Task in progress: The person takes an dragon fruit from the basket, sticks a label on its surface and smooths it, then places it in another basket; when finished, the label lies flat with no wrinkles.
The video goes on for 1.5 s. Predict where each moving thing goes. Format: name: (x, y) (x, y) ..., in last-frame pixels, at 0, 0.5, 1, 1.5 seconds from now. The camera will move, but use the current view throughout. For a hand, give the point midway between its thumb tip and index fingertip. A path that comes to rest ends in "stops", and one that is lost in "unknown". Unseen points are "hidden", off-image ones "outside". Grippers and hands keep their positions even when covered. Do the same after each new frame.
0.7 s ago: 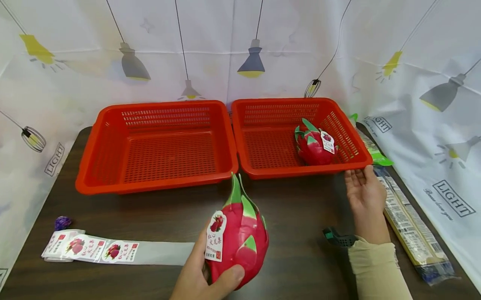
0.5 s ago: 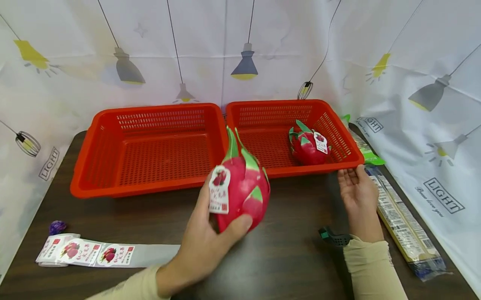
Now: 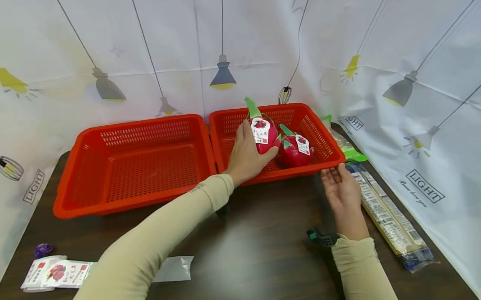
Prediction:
labeled pink dragon fruit: (262, 134) (268, 139) (269, 149) hidden
left hand: (269, 135) (274, 141) (277, 151) unknown

